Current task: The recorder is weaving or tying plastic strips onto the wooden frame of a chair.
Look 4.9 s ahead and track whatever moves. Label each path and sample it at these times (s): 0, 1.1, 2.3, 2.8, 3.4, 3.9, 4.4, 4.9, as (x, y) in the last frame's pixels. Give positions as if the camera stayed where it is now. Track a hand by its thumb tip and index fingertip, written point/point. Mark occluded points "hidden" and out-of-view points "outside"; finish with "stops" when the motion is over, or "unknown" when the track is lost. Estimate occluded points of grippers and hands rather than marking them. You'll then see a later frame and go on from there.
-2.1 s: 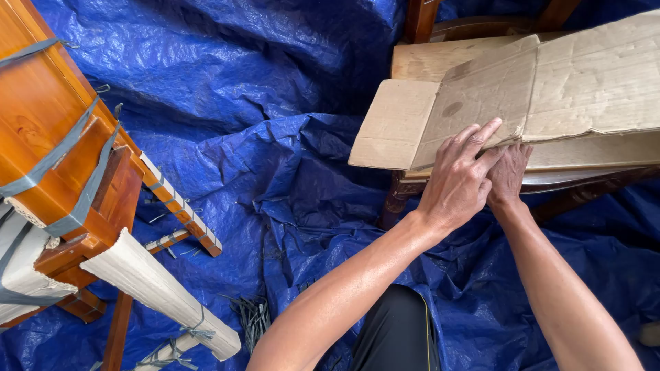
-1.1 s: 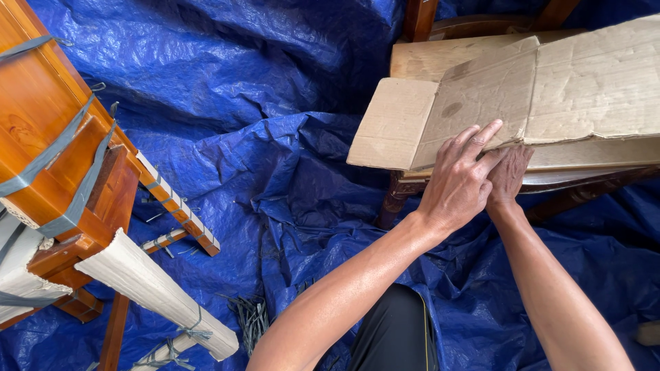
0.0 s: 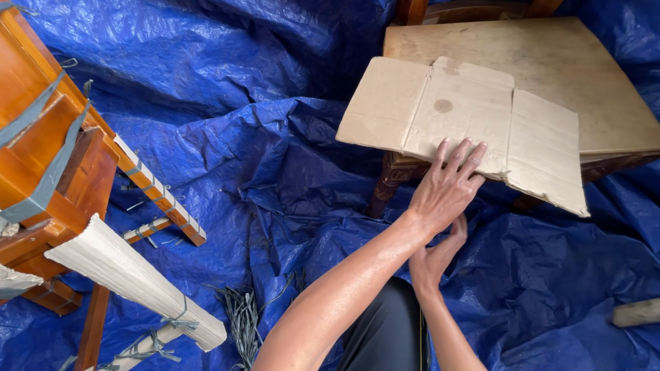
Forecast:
gray plastic strip: hidden hidden hidden hidden (333, 276) (231, 358) (233, 352) (230, 350)
left hand: (467, 186)/(469, 179) (195, 356)/(210, 339) (67, 368)/(79, 334) outside/(58, 364) outside outside/(219, 338) (218, 355)/(217, 345) (215, 363)/(214, 351)
right hand: (416, 223)/(458, 213) outside (321, 307)/(325, 303) (332, 306)/(347, 292) (336, 283)/(341, 286) (244, 368)/(250, 358) (243, 368)/(251, 357) (241, 360)/(256, 354)

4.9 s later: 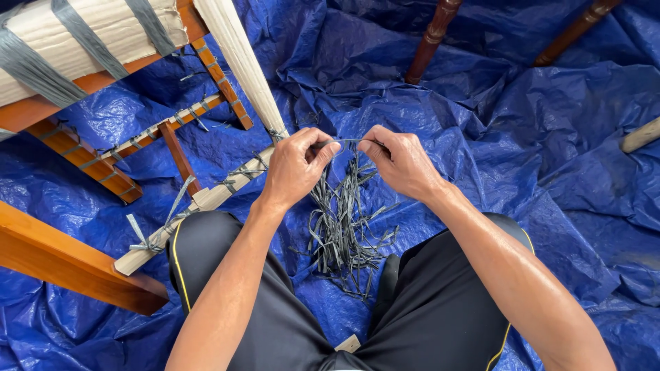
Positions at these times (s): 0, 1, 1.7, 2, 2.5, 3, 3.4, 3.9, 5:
gray plastic strip: (349, 140) (335, 134) (307, 122) (314, 133) (342, 87) (285, 102) (281, 106) (276, 107) (268, 107)
left hand: (341, 146)/(332, 147) (311, 131)/(305, 131) (254, 119)/(247, 121) (269, 128)/(264, 128) (231, 100)/(231, 101) (248, 113)/(252, 92) (241, 108)/(244, 105) (240, 122)/(241, 126) (247, 100)/(251, 108)
right hand: (360, 145)/(366, 147) (361, 142)/(369, 145) (366, 133)/(374, 135) (358, 143)/(359, 138) (386, 104)/(383, 110) (288, 101)/(289, 102) (303, 112)/(292, 109) (287, 110)/(274, 103) (271, 117)/(269, 112)

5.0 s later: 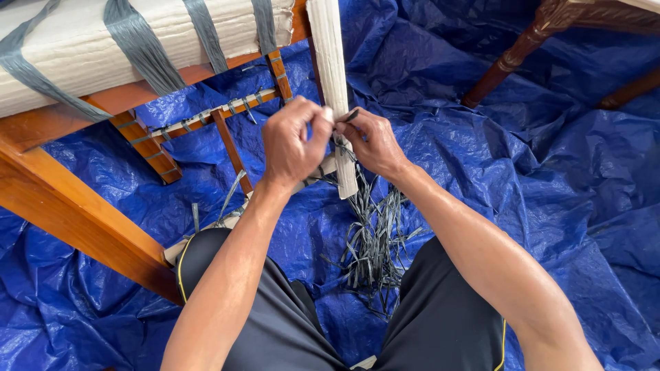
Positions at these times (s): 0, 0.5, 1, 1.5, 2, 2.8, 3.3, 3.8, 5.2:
left hand: (329, 112)/(329, 120) (331, 127)/(328, 127) (330, 116)/(334, 125) (306, 113)/(309, 118) (299, 105)/(302, 107) (309, 117)/(312, 121) (332, 110)/(326, 114) (330, 116)/(331, 110) (325, 115)/(310, 102)
right hand: (339, 128)/(336, 123) (340, 133)/(335, 125) (342, 135)/(343, 127) (357, 122)/(363, 122) (348, 123)/(353, 121) (338, 115)/(346, 114) (335, 122)/(334, 116) (338, 116)/(341, 113) (341, 123)/(344, 119)

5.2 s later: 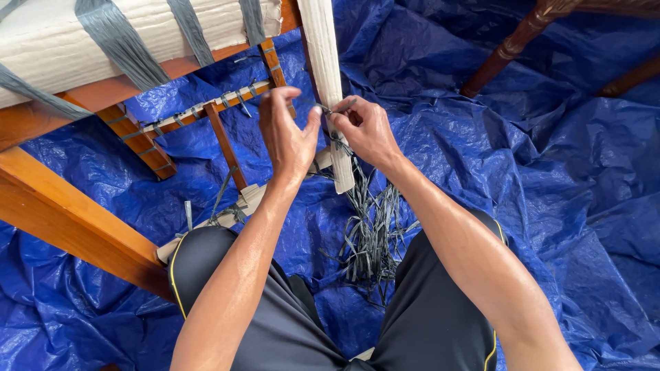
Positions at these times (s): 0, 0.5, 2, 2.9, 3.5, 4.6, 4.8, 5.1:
gray plastic strip: hidden hidden hidden hidden (397, 228) (403, 171) (402, 171) (406, 179)
left hand: (317, 108)/(300, 95) (330, 118)/(324, 112) (323, 121)/(317, 118) (314, 106)/(304, 95) (316, 109)/(308, 97) (343, 133)/(342, 128) (380, 171)/(382, 152) (395, 193)/(397, 175)
right hand: (334, 115)/(337, 112) (336, 116)/(332, 115) (356, 97)/(365, 109) (395, 211)/(401, 208) (396, 224)/(400, 225) (428, 173)/(430, 182) stops

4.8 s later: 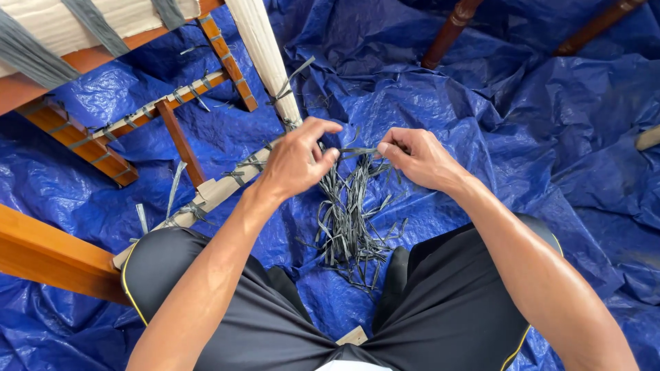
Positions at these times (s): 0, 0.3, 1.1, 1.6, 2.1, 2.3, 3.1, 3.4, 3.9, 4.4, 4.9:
gray plastic strip: (360, 150) (364, 157) (347, 109) (355, 144) (358, 154) (336, 102) (276, 38) (282, 44) (275, 46) (287, 70) (267, 81)
left hand: (335, 152)/(336, 132) (354, 173)/(356, 154) (307, 109)/(303, 107) (343, 143)/(341, 139) (350, 153)/(347, 149) (284, 95)/(284, 90) (227, 51)/(227, 11) (246, 49)/(254, 60) (230, 54)/(229, 74) (244, 71)/(241, 91) (268, 94)/(248, 85)
right hand: (381, 147)/(384, 157) (382, 150)/(384, 159) (387, 167)/(389, 166) (375, 157)/(385, 124) (364, 162)/(367, 166) (395, 128)/(388, 140) (284, 37)/(277, 37) (279, 47)/(271, 47) (298, 48)/(289, 46) (303, 77)/(286, 60) (273, 85)/(275, 80)

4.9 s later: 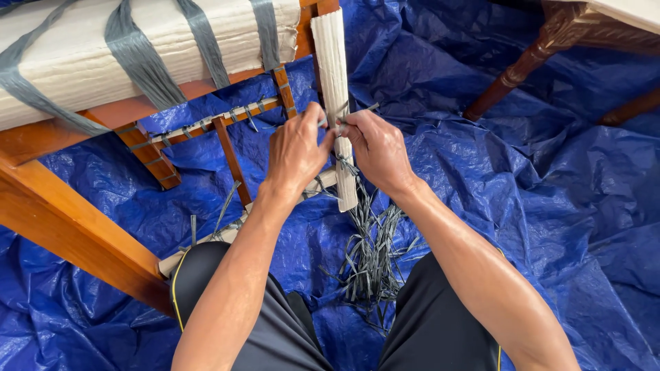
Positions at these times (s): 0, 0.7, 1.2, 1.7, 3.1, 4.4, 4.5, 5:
left hand: (335, 131)/(319, 121) (336, 121)/(333, 115) (339, 109)/(327, 122) (347, 134)/(341, 137) (324, 125)/(327, 116) (321, 109)/(323, 115) (320, 106)/(321, 112) (312, 104)/(315, 106)
right hand: (344, 125)/(347, 121) (332, 138)/(326, 127) (342, 114)/(340, 104) (341, 111)/(338, 103) (333, 124)/(329, 120) (334, 128)/(334, 119) (335, 122)/(340, 118) (354, 120)/(359, 118)

